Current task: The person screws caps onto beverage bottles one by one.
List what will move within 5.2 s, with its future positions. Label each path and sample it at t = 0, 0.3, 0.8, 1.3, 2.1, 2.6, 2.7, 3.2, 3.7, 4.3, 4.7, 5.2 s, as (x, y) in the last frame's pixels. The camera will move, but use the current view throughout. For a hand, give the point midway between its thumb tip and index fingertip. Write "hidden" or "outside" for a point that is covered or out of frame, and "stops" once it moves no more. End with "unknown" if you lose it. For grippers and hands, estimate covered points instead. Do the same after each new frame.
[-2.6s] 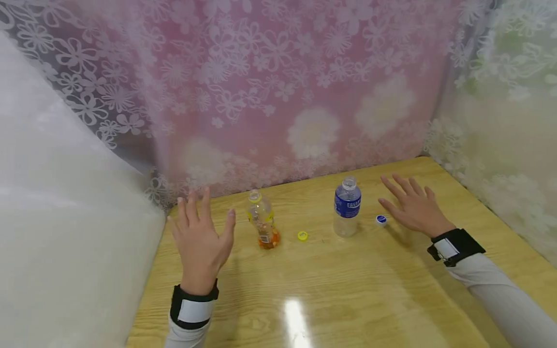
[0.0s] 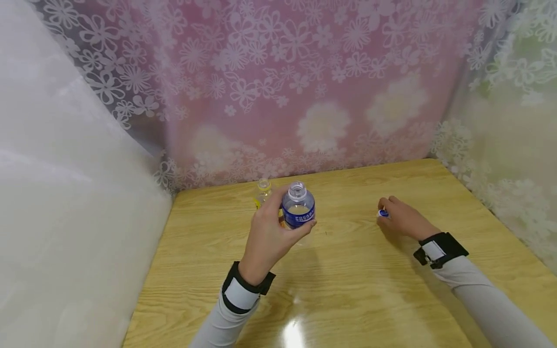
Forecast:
clear bottle with blue label: (298, 216) (302, 217) (308, 220) (307, 222) (309, 225) (312, 228) (313, 228) (312, 229) (315, 230) stops
blue and white bottle cap: (383, 213) (359, 178) (311, 186) (308, 193) (311, 193) (317, 198) (318, 197) (316, 199) (318, 199) stops
left hand: (310, 204) (313, 206) (318, 209) (318, 211) (320, 211) (323, 216) (324, 216) (322, 215) (325, 216) stops
right hand: (381, 214) (358, 183) (311, 190) (307, 197) (309, 195) (318, 203) (319, 203) (317, 201) (316, 201) (321, 201) stops

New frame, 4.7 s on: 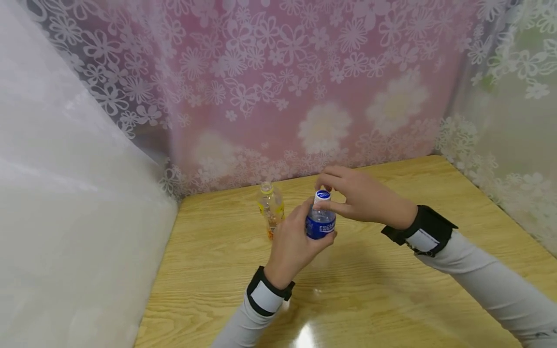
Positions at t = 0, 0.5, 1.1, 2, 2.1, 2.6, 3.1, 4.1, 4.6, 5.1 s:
clear bottle with blue label: (319, 229) (320, 232) (318, 234) (201, 198) (195, 190) (195, 184) stops
blue and white bottle cap: (322, 197) (321, 200) (320, 202) (190, 174) (183, 170) (184, 163) stops
yellow-label bottle of orange drink: (272, 211) (272, 211) (272, 211) (272, 211) (272, 211) (272, 211) (272, 211) (276, 213) (282, 226) (296, 237)
yellow bottle cap: hidden hidden hidden (310, 227) (310, 227) (310, 227) (310, 227) (310, 227) (308, 226) (315, 195)
left hand: (330, 215) (329, 216) (328, 220) (205, 188) (199, 182) (194, 176) (195, 177) (282, 199) (291, 213) (308, 225)
right hand: (320, 201) (323, 203) (320, 203) (344, 210) (347, 211) (359, 218) (357, 219) (326, 220) (309, 230) (315, 201)

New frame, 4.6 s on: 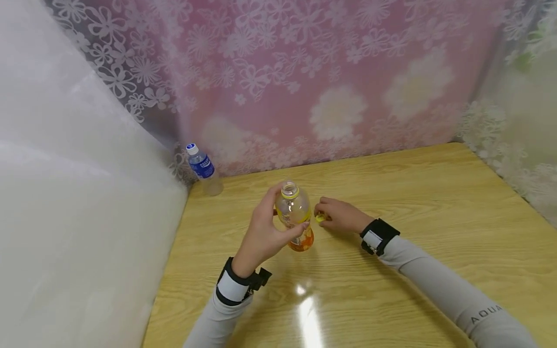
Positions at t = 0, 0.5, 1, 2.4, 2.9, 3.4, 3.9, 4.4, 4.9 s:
yellow-label bottle of orange drink: (295, 218) (310, 229) (322, 230) (321, 226) (320, 225) (322, 228) (321, 230) (319, 228) (317, 223)
yellow bottle cap: (320, 217) (330, 185) (330, 188) (319, 195) (319, 195) (325, 198) (325, 199) (326, 199) (320, 191)
left hand: (304, 204) (322, 216) (335, 216) (333, 213) (333, 211) (336, 216) (337, 215) (335, 214) (331, 207)
right hand: (321, 220) (329, 191) (331, 193) (320, 199) (319, 196) (326, 202) (326, 204) (325, 203) (321, 195)

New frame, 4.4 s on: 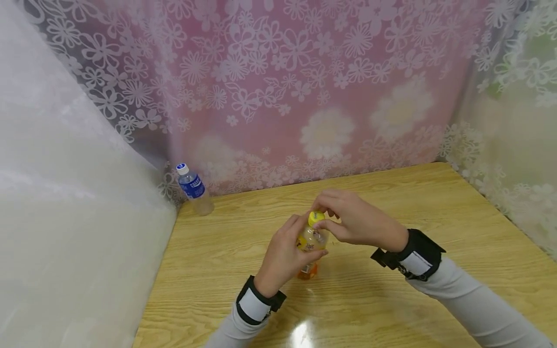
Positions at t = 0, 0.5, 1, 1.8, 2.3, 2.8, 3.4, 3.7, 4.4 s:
yellow-label bottle of orange drink: (311, 247) (309, 242) (306, 242) (297, 235) (296, 230) (301, 232) (301, 230) (270, 210) (226, 183)
yellow bottle cap: (317, 218) (311, 211) (311, 214) (298, 206) (299, 202) (303, 205) (302, 204) (264, 183) (216, 161)
left hand: (326, 233) (322, 226) (321, 227) (308, 220) (307, 213) (311, 217) (311, 214) (275, 194) (227, 171)
right hand: (316, 222) (312, 214) (311, 215) (296, 207) (297, 205) (302, 207) (302, 205) (312, 198) (341, 214)

